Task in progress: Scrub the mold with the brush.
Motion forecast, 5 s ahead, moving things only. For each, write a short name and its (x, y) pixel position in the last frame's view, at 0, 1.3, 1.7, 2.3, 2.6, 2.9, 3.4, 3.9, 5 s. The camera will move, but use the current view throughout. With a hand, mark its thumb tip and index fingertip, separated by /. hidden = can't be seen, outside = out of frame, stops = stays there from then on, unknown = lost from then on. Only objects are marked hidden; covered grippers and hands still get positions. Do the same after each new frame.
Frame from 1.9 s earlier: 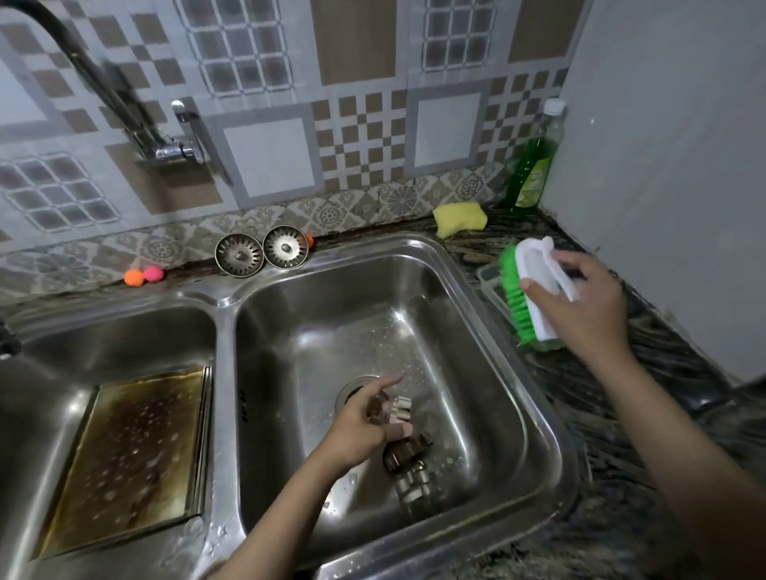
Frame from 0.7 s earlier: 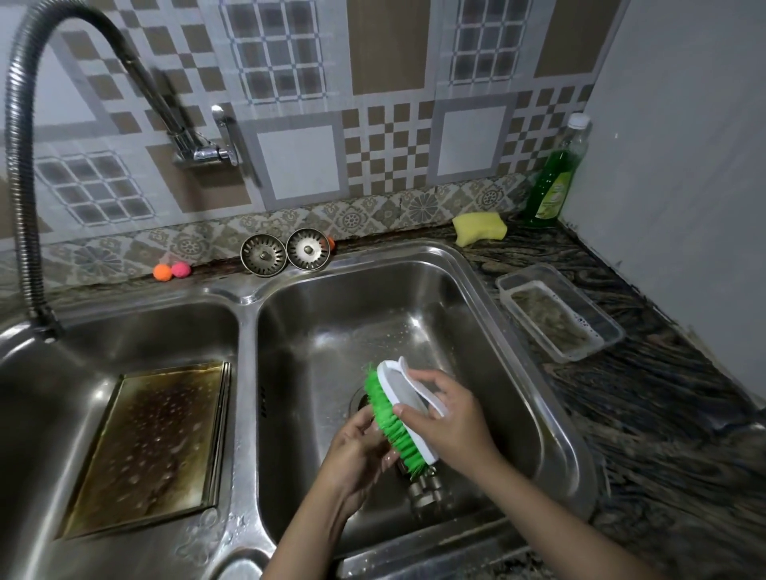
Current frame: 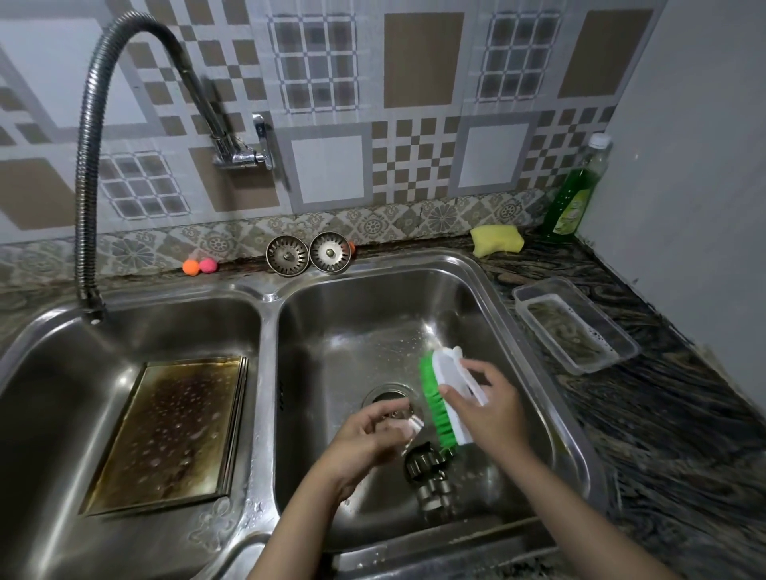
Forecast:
green and white scrub brush: (448, 398) (420, 395) (402, 422) (418, 454) (448, 453) (486, 425) (506, 434) (505, 428) (561, 322)
small metal cookie mold: (409, 427) (390, 419) (364, 439) (199, 525) (206, 533) hidden hidden hidden hidden
fluted metal cookie mold: (427, 459) (427, 459) (427, 459) (427, 459) (427, 459) (427, 459) (444, 455) (447, 456) (428, 413)
left hand: (411, 439)/(414, 409) (385, 411)/(397, 398) (363, 427)/(374, 414) (211, 526)/(212, 512) (210, 469)/(218, 462) (375, 429)/(373, 416) (437, 465)/(455, 445) (448, 461)/(448, 455) (421, 388)/(430, 382)
right hand: (440, 391)/(456, 364) (412, 388)/(428, 360) (395, 414)/(406, 384) (411, 451)/(422, 422) (438, 445)/(453, 419) (479, 412)/(499, 393) (502, 423)/(518, 403) (500, 420)/(519, 398) (550, 320)/(561, 295)

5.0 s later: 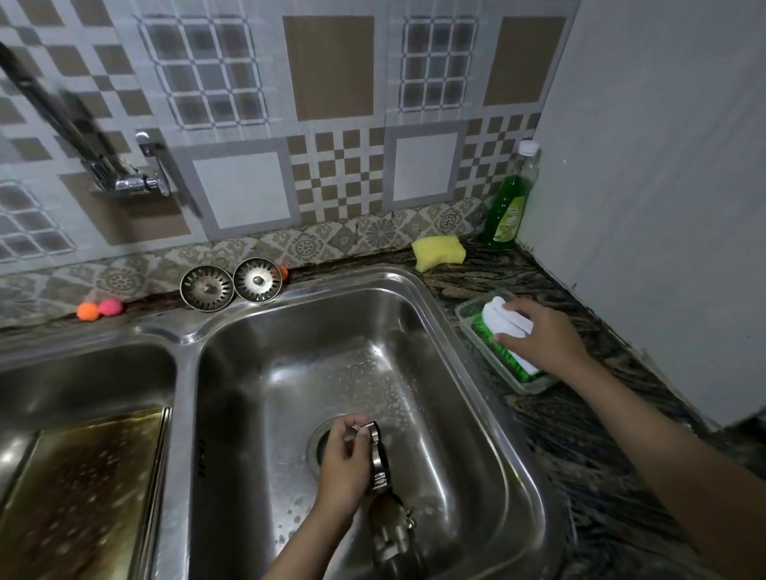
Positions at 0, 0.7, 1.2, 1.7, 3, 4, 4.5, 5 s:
green and white scrub brush: (506, 338) (371, 459) (375, 458) (365, 442) (354, 486) (393, 460) (370, 468) (385, 470)
fluted metal cookie mold: (375, 454) (362, 468) (353, 477) (344, 463) hidden (318, 455) (318, 451) (326, 445)
left hand: (365, 428)/(374, 422) (360, 448)/(355, 413) (360, 449)/(363, 425) (362, 485)/(357, 438) (292, 428)/(323, 457) (350, 476)/(326, 449) (339, 435)/(327, 442) (330, 457)/(328, 416)
right hand: (494, 337)/(504, 310) (362, 456)/(380, 418) (368, 448)/(388, 414) (356, 438)/(372, 403) (349, 459)/(369, 447) (387, 431)/(406, 417) (365, 442)/(381, 428) (379, 445)/(395, 431)

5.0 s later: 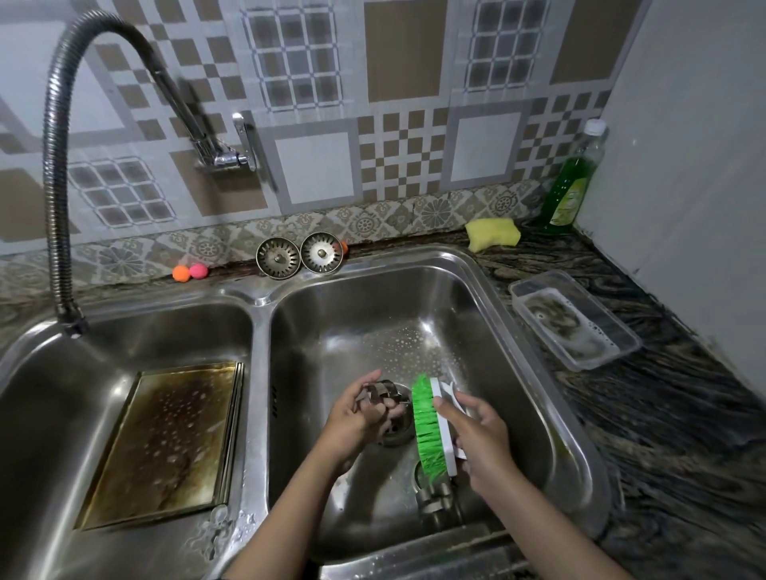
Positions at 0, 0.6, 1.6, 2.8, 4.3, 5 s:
green and white scrub brush: (436, 427) (432, 428) (411, 407) (425, 445) (509, 368) (558, 310)
fluted metal cookie mold: (382, 401) (367, 404) (380, 420) (210, 537) hidden hidden
small smooth metal cookie mold: (436, 499) (436, 499) (436, 499) (436, 499) (431, 423) (410, 401)
left hand: (385, 411)/(384, 375) (368, 394)/(373, 388) (377, 411)/(386, 404) (213, 476)/(198, 496) (435, 449)/(434, 402) (432, 420)/(424, 381)
right hand: (432, 403)/(446, 394) (426, 406)/(441, 391) (405, 397)/(424, 376) (414, 434)/(430, 408) (500, 353)/(522, 332) (550, 292)/(573, 278)

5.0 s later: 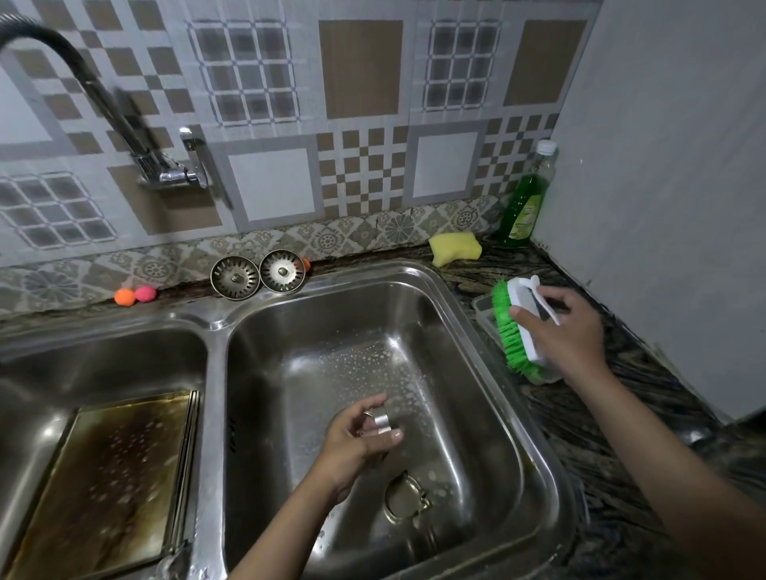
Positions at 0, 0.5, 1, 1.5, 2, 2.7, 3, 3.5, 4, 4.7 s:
green and white scrub brush: (519, 325) (522, 324) (473, 342) (406, 406) (407, 410) (383, 448) (374, 448) (383, 443) (410, 474) (428, 438)
small smooth metal cookie mold: (378, 425) (380, 420) (381, 416) (379, 436) (366, 444) (355, 445) (354, 452) (354, 464) (129, 562) hidden
left hand: (401, 444)/(391, 402) (385, 424)/(379, 392) (371, 408)/(374, 386) (369, 423)/(378, 407) (388, 467)/(378, 427) (361, 437)/(358, 417) (352, 445)/(366, 425) (351, 457)/(362, 434) (161, 533)/(153, 525) (291, 439)/(283, 426)
right hand: (511, 308)/(532, 294) (506, 315)/(520, 292) (462, 341)/(483, 304) (394, 403)/(413, 373) (399, 408)/(417, 377) (377, 438)/(396, 404) (363, 440)/(379, 405) (371, 439)/(388, 406) (396, 470)/(409, 437) (415, 431)/(435, 401)

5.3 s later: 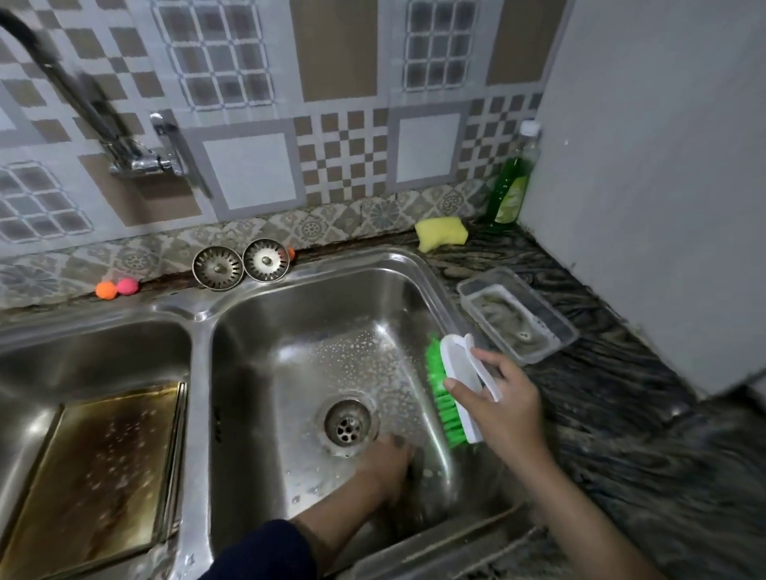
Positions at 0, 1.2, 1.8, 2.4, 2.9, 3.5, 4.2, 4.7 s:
green and white scrub brush: (457, 390) (378, 404) (355, 422) (348, 438) (334, 450) (351, 442) (290, 518) (391, 546)
round metal cookie mold: (407, 464) (366, 425) (338, 423) (318, 426) (323, 442) (332, 451) (147, 564) hidden
left hand: (399, 479)/(407, 450) (379, 396)/(389, 381) (346, 410)/(357, 395) (336, 414)/(323, 392) (332, 415)/(338, 398) (338, 431)/(348, 416) (156, 546)/(132, 546) (227, 522)/(209, 471)
right hand: (446, 384)/(468, 353) (375, 394)/(391, 361) (357, 410)/(377, 377) (359, 414)/(374, 388) (351, 430)/(367, 391) (354, 422)/(373, 396) (302, 473)/(319, 432) (387, 464)/(404, 422)

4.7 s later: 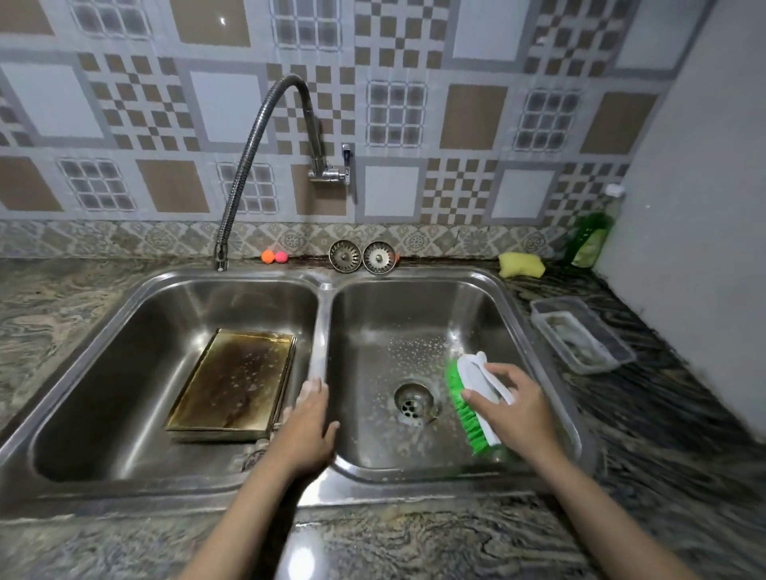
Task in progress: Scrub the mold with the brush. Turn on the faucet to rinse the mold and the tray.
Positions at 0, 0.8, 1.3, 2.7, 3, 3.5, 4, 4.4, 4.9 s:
green and white scrub brush: (475, 402) (654, 422) (637, 440) hidden hidden hidden hidden hidden hidden
round metal cookie mold: hidden hidden hidden hidden (243, 456) (246, 453) (219, 351) (228, 334) (205, 335)
chrome faucet lever: (347, 163) (347, 163) (347, 163) (339, 175) stops
left hand: (334, 416)/(326, 381) (330, 417)/(333, 391) (241, 323)/(253, 304) (228, 239)/(234, 220) (200, 310)/(207, 289) (210, 378)/(225, 369) (223, 350)/(233, 348) (234, 332)/(243, 333) (212, 328)/(222, 329)
right hand: (463, 394)/(480, 370) (586, 413)/(623, 370) (341, 303)/(367, 258) (310, 214)/(315, 209) (249, 380)/(249, 376) (257, 444)/(262, 440) (229, 364)/(238, 354) (247, 344)/(256, 331) (228, 344)/(229, 327)

